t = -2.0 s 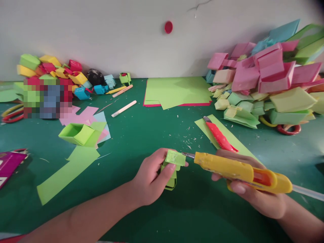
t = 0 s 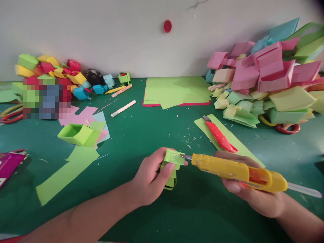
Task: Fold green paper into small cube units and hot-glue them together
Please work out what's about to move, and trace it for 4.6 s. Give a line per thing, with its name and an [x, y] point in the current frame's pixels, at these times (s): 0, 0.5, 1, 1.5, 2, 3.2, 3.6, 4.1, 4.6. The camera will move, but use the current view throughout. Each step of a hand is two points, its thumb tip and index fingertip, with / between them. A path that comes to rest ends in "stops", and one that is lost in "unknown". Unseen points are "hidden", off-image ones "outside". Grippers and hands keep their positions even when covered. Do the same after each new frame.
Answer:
yellow hot glue gun: [236, 171] [240, 175] [238, 176] [238, 172] [241, 170] hidden [241, 172] [247, 173] [242, 176]
right hand: [228, 182]/[236, 187] [234, 189]/[233, 189] [233, 189]/[223, 189] [231, 183]/[236, 188] [230, 180]/[237, 186] unknown

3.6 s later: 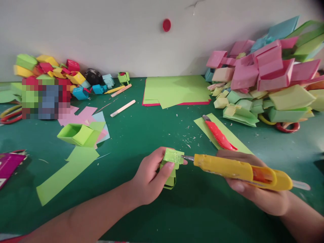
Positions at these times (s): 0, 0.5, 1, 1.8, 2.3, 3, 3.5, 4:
yellow hot glue gun: [240, 171] [246, 172] [241, 175] [243, 177] [243, 170] [280, 147] [294, 166] [308, 185]
left hand: [172, 162]/[182, 160] [172, 162]/[182, 161] [173, 161]/[178, 160] [172, 162]/[177, 163] [173, 162]/[183, 160] [172, 163]/[181, 160] [171, 159]/[179, 157] [170, 159]/[177, 155]
right hand: [232, 182]/[241, 186] [241, 185]/[231, 186] [234, 183]/[233, 187] [235, 187]/[242, 187] [236, 181]/[224, 183] [250, 154]/[251, 148] unknown

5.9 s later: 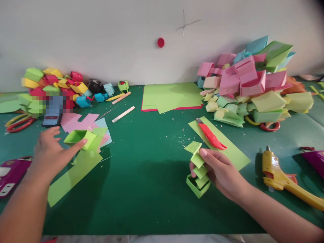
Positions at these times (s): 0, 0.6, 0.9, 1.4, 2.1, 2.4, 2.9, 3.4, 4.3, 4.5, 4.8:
green zigzag paper piece with small lid: [198, 170] [199, 176] [201, 174] [188, 166] [185, 170] [185, 170] [184, 167] [184, 164] [185, 163] [185, 164] [183, 166]
open green paper box: [80, 139] [140, 154] [174, 172] [176, 174] [172, 174] [171, 174] [172, 172] stops
left hand: [86, 140]/[60, 128] [141, 161]/[136, 137] [173, 187]/[177, 154] [179, 188]/[177, 157] [179, 186]/[175, 162] [179, 186]/[173, 163] [178, 185]/[173, 172] [178, 182]/[176, 170] [178, 183]/[173, 177] stops
right hand: [198, 148]/[194, 168] [199, 170]/[196, 176] [207, 168]/[195, 164] [190, 164]/[182, 163] [181, 170]/[178, 161] [181, 177]/[178, 162] [178, 171]/[177, 174] [184, 172]/[178, 171] [187, 167]/[180, 167] [187, 169]/[181, 169] [185, 173]/[181, 171]

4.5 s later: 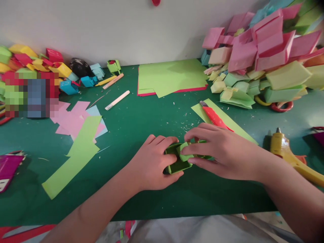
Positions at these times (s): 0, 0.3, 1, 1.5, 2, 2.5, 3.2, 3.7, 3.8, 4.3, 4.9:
green zigzag paper piece with small lid: [188, 151] [186, 154] [188, 163] [189, 161] [193, 162] [194, 155] [190, 143] stops
open green paper box: [177, 159] [176, 160] [172, 164] [172, 163] [174, 159] [172, 157] [172, 156] [170, 156] [171, 155] [171, 153] [172, 152]
left hand: [181, 172]/[175, 164] [181, 173]/[174, 165] [178, 172]/[173, 169] [179, 175]/[174, 168] [175, 173]/[177, 146] [173, 168]/[171, 147] [173, 164]/[173, 156] [172, 166]/[167, 159] [173, 166]/[169, 158] [170, 161]/[167, 154] [171, 159]/[170, 154]
right hand: [191, 157]/[184, 157] [189, 162]/[184, 159] [179, 164]/[180, 163] [180, 163]/[180, 163] [187, 173]/[180, 162] [204, 165]/[193, 144] [193, 154]/[188, 133] [191, 155]/[185, 136] stops

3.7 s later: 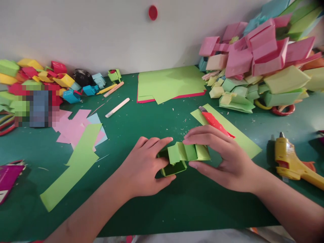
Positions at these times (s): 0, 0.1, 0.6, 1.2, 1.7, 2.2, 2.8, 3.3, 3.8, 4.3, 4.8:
green zigzag paper piece with small lid: [189, 153] [189, 152] [190, 150] [189, 149] [190, 147] [191, 145] [174, 144] [186, 137] [176, 147] [180, 150] [191, 152]
open green paper box: [171, 164] [172, 163] [172, 161] [172, 160] [175, 158] [170, 156] [164, 153] [170, 149] [168, 151] [171, 152] [175, 150]
left hand: [173, 175]/[168, 168] [174, 175]/[170, 167] [171, 170]/[168, 162] [172, 168]/[171, 162] [170, 168]/[173, 156] [169, 167]/[176, 151] [167, 163]/[171, 149] [173, 161]/[175, 133] [173, 165]/[174, 139] [170, 163]/[177, 146] [174, 164]/[174, 140]
right hand: [192, 164]/[185, 145] [192, 164]/[185, 144] [193, 163]/[187, 144] [193, 162]/[185, 144] [194, 159]/[186, 141] [196, 161]/[193, 133] [179, 158]/[166, 142] [187, 154]/[173, 136] [178, 158]/[176, 151] [192, 162]/[185, 157] [287, 167]/[286, 148]

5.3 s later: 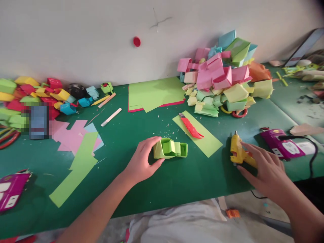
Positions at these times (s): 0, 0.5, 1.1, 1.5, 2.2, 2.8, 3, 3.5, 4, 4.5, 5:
green zigzag paper piece with small lid: [177, 148] [168, 141] [196, 131] [189, 132] [165, 142] [135, 137] stops
open green paper box: [161, 149] [151, 141] [188, 134] [175, 134] [151, 137] [130, 131] stops
red utility knife: [191, 127] [191, 127] [191, 127] [191, 127] [191, 127] [191, 127] [194, 124] [200, 123] stops
rectangular green paper strip: [198, 135] [198, 135] [198, 135] [198, 135] [198, 135] [198, 135] [194, 133] [183, 145] [157, 143] [161, 145] [166, 143]
left hand: [160, 157]/[160, 138] [148, 149]/[155, 133] [186, 138]/[194, 128] [168, 142]/[177, 128] [149, 147]/[151, 126] [168, 159]/[172, 144] [203, 170]/[204, 153] [188, 169]/[186, 150] [153, 157]/[160, 151] [157, 160]/[163, 149] [158, 156]/[160, 146]
right hand: [240, 162]/[241, 144] [240, 162]/[245, 143] [238, 160]/[240, 144] [238, 155]/[238, 139] [174, 148]/[169, 134] [196, 128]/[198, 114] [200, 130]/[197, 119] [204, 130]/[202, 122] [175, 158]/[165, 147] [175, 160]/[164, 149] [175, 150]/[171, 135]

